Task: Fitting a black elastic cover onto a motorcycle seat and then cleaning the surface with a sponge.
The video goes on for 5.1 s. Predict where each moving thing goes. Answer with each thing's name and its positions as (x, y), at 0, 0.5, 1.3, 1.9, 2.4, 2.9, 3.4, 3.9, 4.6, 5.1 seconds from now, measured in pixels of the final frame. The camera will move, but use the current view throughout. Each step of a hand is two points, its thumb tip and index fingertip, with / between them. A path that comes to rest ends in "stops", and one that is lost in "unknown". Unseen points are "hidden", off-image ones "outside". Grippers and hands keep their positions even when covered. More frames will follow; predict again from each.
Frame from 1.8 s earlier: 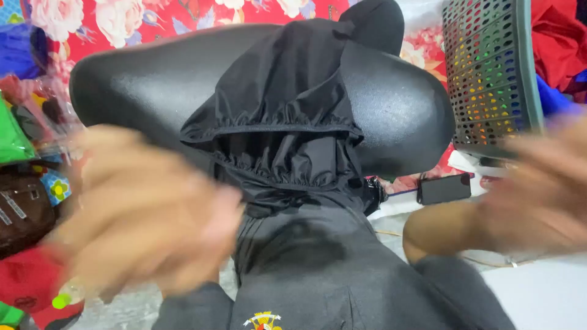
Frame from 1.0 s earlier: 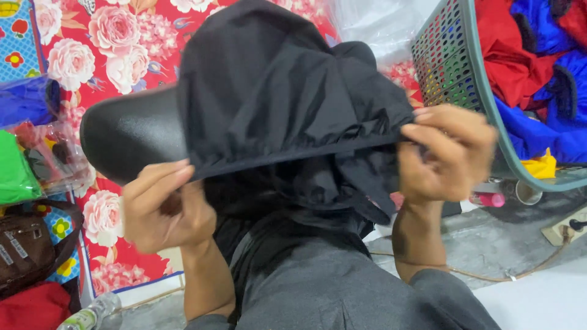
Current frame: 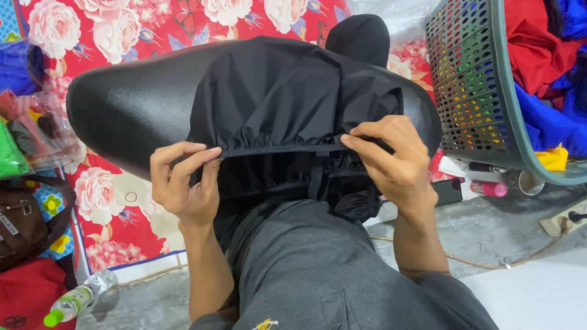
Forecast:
black elastic seat cover: (293, 119) (290, 116) (298, 119) (297, 121) (296, 125) (296, 127) (290, 130) (285, 129) (279, 137) (286, 134)
left hand: (215, 140)/(214, 147) (257, 147)/(264, 152) (243, 146)/(249, 154) (269, 147)/(273, 155) (251, 139)/(258, 149) (266, 138)/(272, 131) (305, 149)/(303, 135) (293, 144)/(300, 152) (262, 159)/(271, 145) (269, 142)/(276, 153)
right hand: (359, 129)/(342, 141) (365, 135)/(346, 137) (375, 130)/(364, 137) (340, 142)/(333, 152) (349, 136)/(342, 154) (332, 152)/(324, 146) (323, 141)/(318, 142) (334, 148)/(330, 145) (355, 132)/(351, 143) (358, 130)/(355, 146)

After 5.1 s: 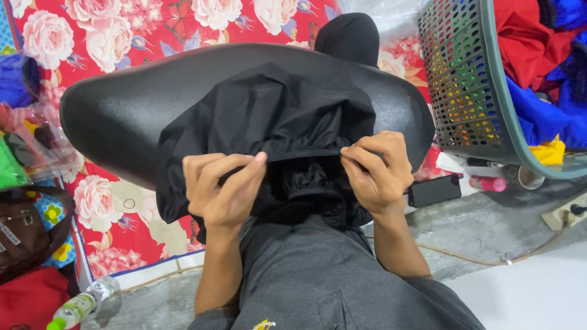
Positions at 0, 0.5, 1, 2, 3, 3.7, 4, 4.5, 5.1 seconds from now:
black elastic seat cover: (273, 138) (266, 140) (260, 149) (257, 146) (274, 144) (265, 148) (265, 152) (254, 156) (259, 149)
left hand: (258, 146)/(265, 157) (212, 147)/(216, 158) (261, 163)/(263, 164) (228, 151)/(247, 157) (264, 138)/(273, 147) (238, 148)/(246, 158) (262, 149)/(267, 152) (244, 153)/(255, 166) (220, 155)/(242, 156)
right hand: (346, 130)/(343, 146) (374, 125)/(371, 142) (339, 163)/(338, 158) (354, 134)/(348, 142) (333, 169)/(337, 165) (421, 140)/(416, 149) (375, 134)/(375, 139) (368, 156)/(366, 165) (367, 131)/(368, 143)

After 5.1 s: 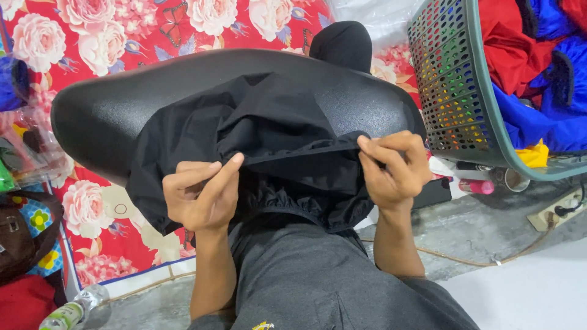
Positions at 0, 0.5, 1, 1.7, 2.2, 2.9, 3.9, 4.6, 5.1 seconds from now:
black elastic seat cover: (257, 147) (252, 144) (268, 141) (258, 146) (257, 140) (258, 144) (266, 144) (309, 132) (308, 133)
left hand: (218, 152)/(241, 153) (308, 149)/(313, 137) (243, 120)/(258, 129) (198, 152)/(216, 161) (255, 158)/(257, 159) (235, 145)/(239, 160) (249, 137)/(254, 143) (236, 148)/(240, 144) (221, 155)/(224, 158)
right hand: (363, 131)/(364, 142) (361, 151)/(371, 159) (362, 148)/(362, 153) (398, 121)/(397, 132) (348, 151)/(348, 144) (370, 138)/(365, 156) (371, 151)/(376, 149) (388, 142)/(392, 138) (410, 135)/(409, 138)

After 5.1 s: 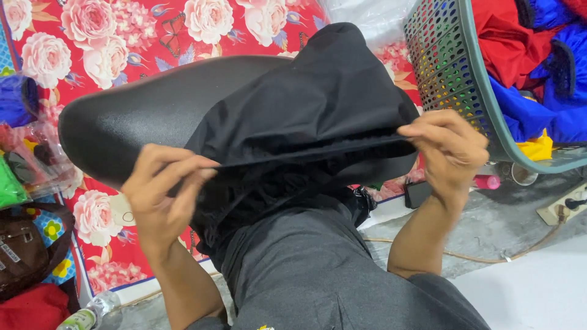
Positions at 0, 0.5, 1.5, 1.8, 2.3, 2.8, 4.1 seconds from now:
left hand: (211, 160)/(214, 162) (230, 149)/(233, 172) (199, 151)/(212, 154) (294, 182)/(261, 149) (288, 141)/(292, 148) (220, 145)/(226, 152) (250, 165)/(252, 164)
right hand: (402, 129)/(401, 132) (403, 140)/(395, 155) (401, 131)/(389, 147) (391, 143)/(398, 157) (350, 137)/(343, 157) (349, 138)/(351, 150) (352, 134)/(352, 136)

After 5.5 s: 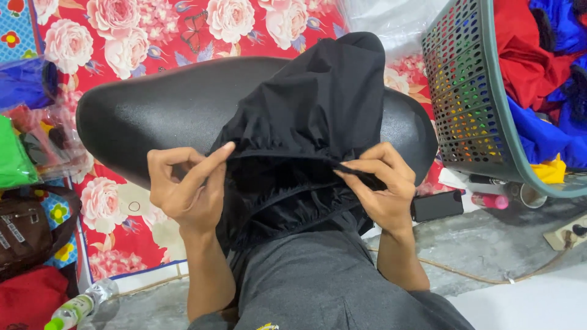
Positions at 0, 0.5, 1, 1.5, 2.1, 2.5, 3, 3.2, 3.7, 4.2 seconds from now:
black elastic seat cover: (303, 142) (304, 143) (307, 141) (308, 135) (295, 114) (294, 116) (302, 124) (303, 123) (297, 124) (303, 131)
left hand: (215, 144)/(229, 145) (213, 132)/(215, 125) (204, 127)/(203, 118) (333, 161)/(334, 161) (229, 132)/(237, 139) (208, 158)/(219, 167) (175, 172)/(172, 181) (206, 178)/(200, 181) (249, 164)/(253, 181) (255, 185)/(247, 180)
right hand: (341, 168)/(344, 167) (367, 159)/(362, 165) (377, 160)/(382, 169) (358, 162)/(372, 180) (348, 165)/(352, 168) (396, 138)/(398, 153) (430, 144)/(441, 146) (415, 148)/(425, 149) (375, 174)/(369, 181) (382, 164)/(374, 172)

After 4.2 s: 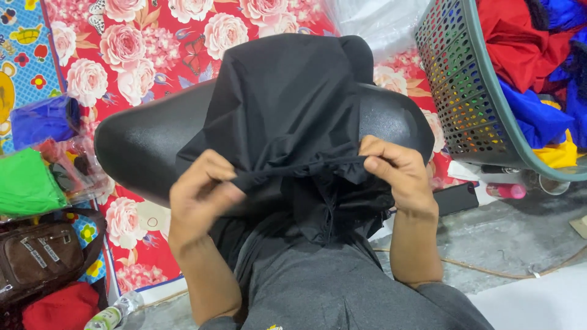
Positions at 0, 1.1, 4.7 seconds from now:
black elastic seat cover: (284, 133) (217, 99) (301, 145)
black motorcycle seat: (261, 147) (261, 147) (297, 156)
left hand: (242, 190)/(234, 185) (25, 162)/outside (89, 170)/(104, 177)
right hand: (367, 158)/(361, 166) (472, 27)/outside unknown

